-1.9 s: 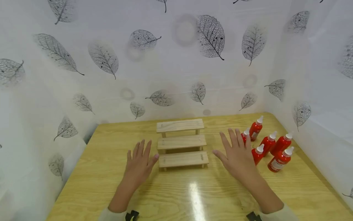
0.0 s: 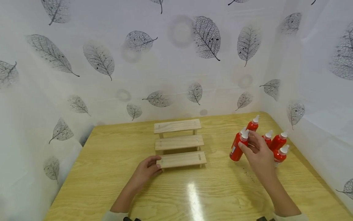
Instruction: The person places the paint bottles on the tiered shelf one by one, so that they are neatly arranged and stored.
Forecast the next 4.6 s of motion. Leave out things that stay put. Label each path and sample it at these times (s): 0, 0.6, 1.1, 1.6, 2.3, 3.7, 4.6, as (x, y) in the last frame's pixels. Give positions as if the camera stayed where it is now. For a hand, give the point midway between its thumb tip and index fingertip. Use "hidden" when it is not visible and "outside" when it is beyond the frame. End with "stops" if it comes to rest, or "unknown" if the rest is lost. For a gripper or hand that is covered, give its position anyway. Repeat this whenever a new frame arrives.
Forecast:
red paint bottle: (238, 147) (208, 124) (182, 118) (171, 117) stops
red paint bottle: (240, 139) (240, 139) (240, 139) (240, 139) (240, 139) (238, 141) (232, 139)
right hand: (244, 137) (211, 111) (180, 105) (168, 105) (189, 111) (243, 133) (235, 128)

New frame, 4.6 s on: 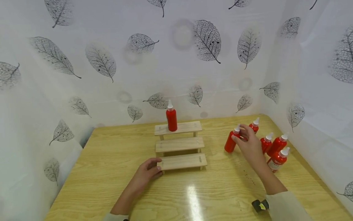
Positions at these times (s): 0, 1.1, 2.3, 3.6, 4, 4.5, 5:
red paint bottle: (232, 141) (192, 117) stops
right hand: (236, 130) (192, 106) (190, 107) (298, 139) (290, 150) (283, 152) (283, 151)

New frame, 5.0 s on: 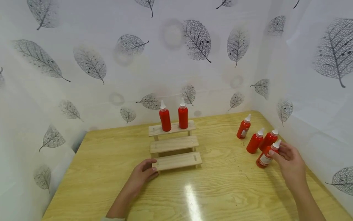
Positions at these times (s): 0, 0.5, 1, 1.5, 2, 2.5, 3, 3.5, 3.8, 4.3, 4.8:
red paint bottle: (268, 155) (256, 147) (221, 137) (187, 133) (169, 135) stops
right hand: (274, 146) (263, 137) (225, 125) (187, 122) (166, 126) (162, 127) (164, 127) (189, 125) (222, 122) (260, 127) (259, 135)

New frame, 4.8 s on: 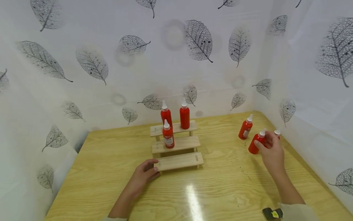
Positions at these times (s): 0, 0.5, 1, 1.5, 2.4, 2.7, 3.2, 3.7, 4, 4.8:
red paint bottle: (256, 143) (253, 140) (239, 140) (218, 136) (186, 133) stops
right hand: (261, 135) (253, 133) (242, 130) (220, 126) (185, 123) (184, 124) (185, 125) (195, 123) (218, 122) (280, 129)

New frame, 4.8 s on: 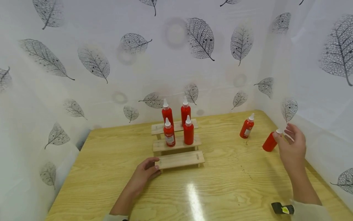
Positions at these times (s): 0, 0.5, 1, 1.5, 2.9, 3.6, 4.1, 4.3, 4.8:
red paint bottle: (271, 141) (273, 140) (272, 140) (265, 139) (181, 151) (170, 152) stops
right hand: (282, 128) (281, 131) (279, 133) (271, 130) (180, 146) (168, 148) (185, 142) (205, 134) (243, 123)

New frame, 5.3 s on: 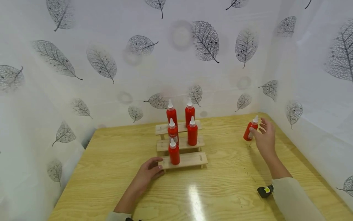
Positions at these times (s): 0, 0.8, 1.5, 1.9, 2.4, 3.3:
red paint bottle: (251, 130) (249, 131) (235, 131) (222, 136) (203, 145) (194, 149)
right hand: (257, 122) (254, 121) (240, 123) (225, 129) (205, 138) (193, 144)

